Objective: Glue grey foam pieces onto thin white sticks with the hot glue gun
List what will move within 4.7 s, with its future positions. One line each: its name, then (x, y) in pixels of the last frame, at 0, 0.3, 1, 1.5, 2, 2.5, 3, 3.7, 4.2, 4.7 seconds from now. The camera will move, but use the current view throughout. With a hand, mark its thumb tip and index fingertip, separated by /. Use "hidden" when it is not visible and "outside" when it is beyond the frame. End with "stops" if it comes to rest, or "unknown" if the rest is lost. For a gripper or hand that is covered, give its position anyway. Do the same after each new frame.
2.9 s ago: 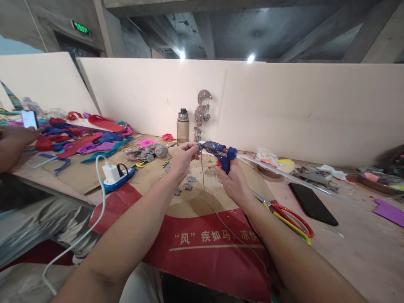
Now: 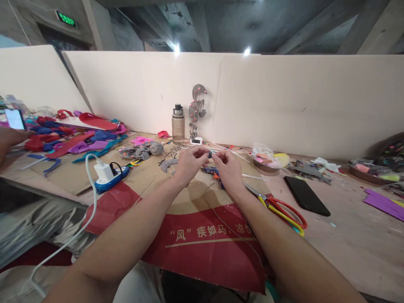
small teal-grey foam piece on a string: (210, 154) (210, 155) (212, 160) (211, 158) (211, 159) (214, 162) (214, 163) (209, 160) (212, 161) (205, 153)
left hand: (210, 154)/(211, 154) (212, 156)/(212, 156) (212, 163)/(214, 163) (210, 159)/(211, 161) (211, 159)/(211, 162) (213, 161)/(215, 164) (212, 161)/(211, 166) (209, 161)/(208, 163) (212, 160)/(211, 163) (203, 152)/(201, 154)
right hand: (214, 156)/(215, 159) (214, 155)/(216, 159) (216, 159)/(216, 161) (215, 158)/(215, 161) (214, 159)/(214, 161) (218, 160)/(217, 162) (217, 162)/(217, 165) (213, 162)/(213, 165) (214, 161)/(215, 165) (209, 165)/(206, 169)

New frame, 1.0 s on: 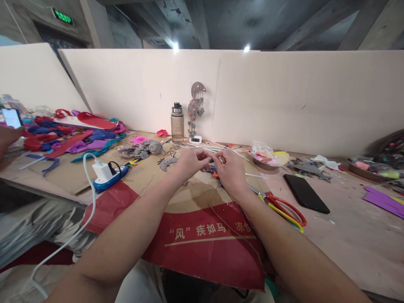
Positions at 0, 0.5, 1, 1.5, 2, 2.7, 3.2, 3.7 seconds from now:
small teal-grey foam piece on a string: (211, 158) (210, 157) (210, 157) (214, 161) (213, 162) (209, 158) (211, 159) (204, 152)
left hand: (212, 161)/(213, 162) (209, 158)/(210, 159) (210, 157)/(210, 160) (212, 159)/(214, 162) (211, 160)/(211, 164) (208, 160)/(207, 161) (211, 159)/(210, 161) (202, 150)/(200, 152)
right hand: (215, 157)/(215, 160) (214, 157)/(214, 159) (214, 158)/(214, 160) (217, 158)/(217, 160) (216, 161)/(216, 163) (212, 161)/(212, 163) (213, 160)/(214, 164) (208, 164)/(205, 168)

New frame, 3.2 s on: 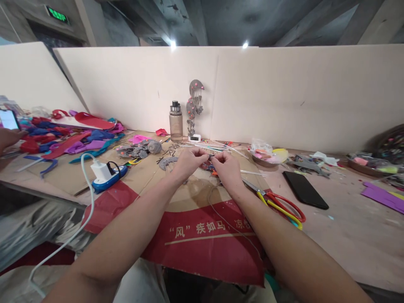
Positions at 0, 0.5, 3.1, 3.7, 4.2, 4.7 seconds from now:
blue hot glue gun: (211, 167) (211, 167) (213, 146) (212, 146) (215, 156) (217, 164)
small teal-grey foam piece on a string: (210, 157) (203, 150) (193, 141) (193, 141) (190, 139) (197, 141)
left hand: (210, 157)/(209, 160) (201, 149)/(199, 151) (193, 141)/(191, 144) (193, 140)/(191, 144) (190, 139)/(188, 142) (195, 141)/(194, 144)
right hand: (212, 158)/(213, 162) (207, 162)/(204, 166) (212, 159)/(213, 150) (212, 159)/(213, 151) unknown

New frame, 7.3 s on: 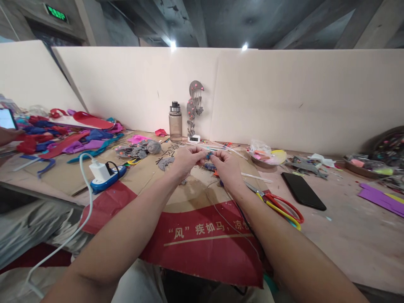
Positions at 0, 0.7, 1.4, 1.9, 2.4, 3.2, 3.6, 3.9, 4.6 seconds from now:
blue hot glue gun: (211, 167) (211, 167) (221, 158) (216, 141) (213, 144) (214, 143) (213, 144) (215, 145) (220, 144)
small teal-grey foam piece on a string: (210, 154) (202, 147) (192, 138) (191, 138) (192, 139) (192, 141) (191, 139) (192, 140) (189, 139)
left hand: (209, 153)/(205, 158) (203, 145)/(200, 150) (192, 137)/(191, 140) (191, 138)/(189, 143) (192, 139)/(190, 143) (193, 140)/(190, 146) (191, 139)/(189, 144) (193, 140)/(190, 145) (190, 139)/(188, 143)
right hand: (211, 155)/(211, 160) (208, 156)/(206, 159) (220, 167)/(222, 169) (215, 155)/(216, 149) (213, 157)/(212, 146) (213, 156)/(212, 144) (213, 158)/(212, 146) (213, 157)/(214, 145) (215, 156)/(214, 151)

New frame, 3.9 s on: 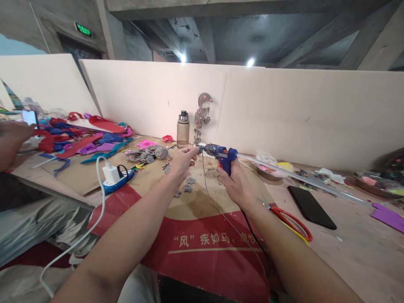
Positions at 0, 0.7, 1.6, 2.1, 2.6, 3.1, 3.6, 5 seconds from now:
blue hot glue gun: (223, 155) (228, 154) (222, 177) stops
small teal-grey foam piece on a string: (201, 149) (197, 147) (214, 160) (217, 166) (217, 168) (217, 170) (219, 172) (217, 177)
left hand: (201, 148)/(198, 153) (198, 147)/(197, 151) (216, 159)/(210, 164) (219, 166)/(211, 170) (218, 170)/(213, 172) (217, 172)/(214, 174) (218, 173)/(215, 175) (215, 179)/(215, 181)
right hand: (221, 166)/(221, 154) (223, 165)/(221, 160) (215, 167)/(220, 164) (222, 165)/(221, 165) (221, 166)/(219, 166) (220, 169)/(219, 170) (221, 171)/(219, 172) (219, 176)/(218, 179)

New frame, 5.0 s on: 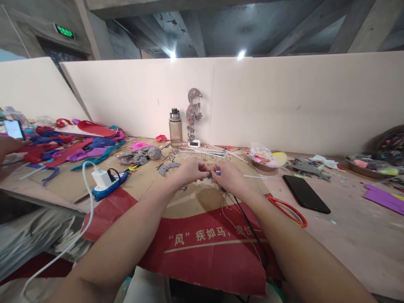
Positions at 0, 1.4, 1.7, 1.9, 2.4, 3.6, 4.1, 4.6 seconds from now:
blue hot glue gun: (217, 176) (217, 175) (220, 156) (222, 148) (215, 149) (212, 151) (220, 154) (215, 172)
small teal-grey foam piece on a string: (210, 173) (174, 135) (191, 144) (190, 144) (191, 145) (192, 147) (191, 145) (200, 153)
left hand: (208, 175)/(209, 177) (177, 135)/(174, 137) (191, 144)/(189, 145) (190, 144)/(189, 146) (191, 145)/(189, 147) (194, 146)/(189, 150) (192, 146)/(189, 147) (200, 152)/(199, 153)
right hand: (213, 171)/(212, 174) (219, 176)/(226, 182) (220, 169)/(220, 167) (220, 163)/(219, 154) (214, 163)/(212, 155) (212, 163)/(212, 152) (220, 167)/(217, 165) (218, 167)/(222, 166)

